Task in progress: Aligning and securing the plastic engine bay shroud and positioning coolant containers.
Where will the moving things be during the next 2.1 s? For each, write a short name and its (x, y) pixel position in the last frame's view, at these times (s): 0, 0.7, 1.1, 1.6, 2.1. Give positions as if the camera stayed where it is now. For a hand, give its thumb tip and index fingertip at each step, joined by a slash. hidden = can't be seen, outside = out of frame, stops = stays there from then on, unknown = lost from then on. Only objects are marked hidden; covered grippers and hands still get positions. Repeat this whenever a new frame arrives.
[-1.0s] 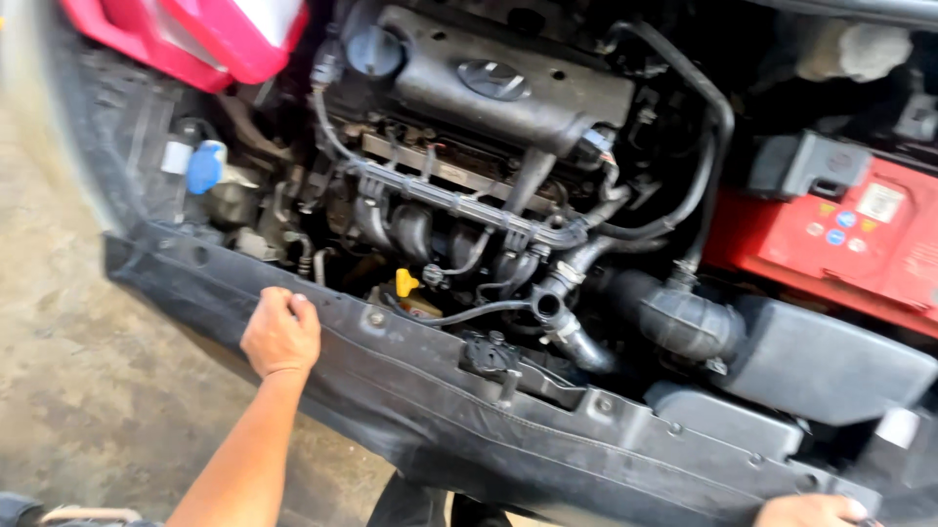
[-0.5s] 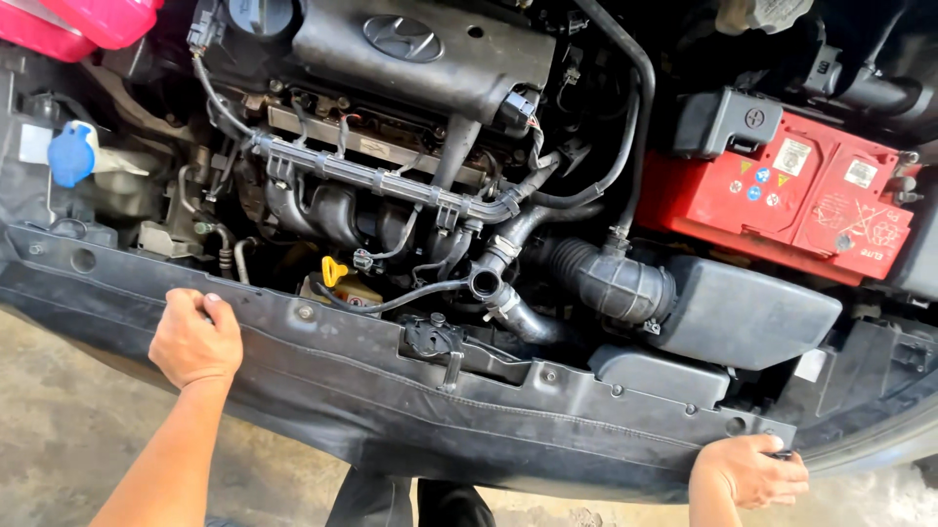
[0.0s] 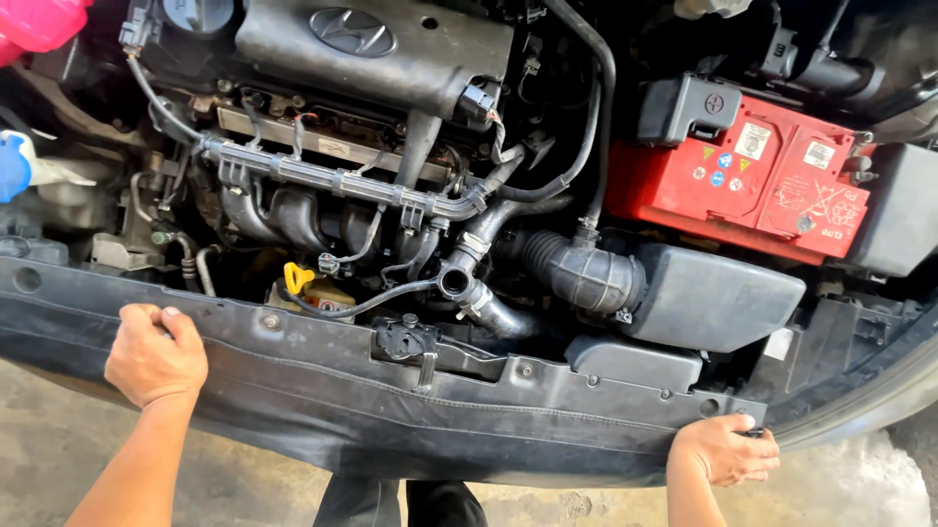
left hand: (170, 314)/(161, 326) (168, 324)/(159, 329) (157, 336)/(151, 341) (150, 350)/(152, 357) (149, 349)/(151, 359)

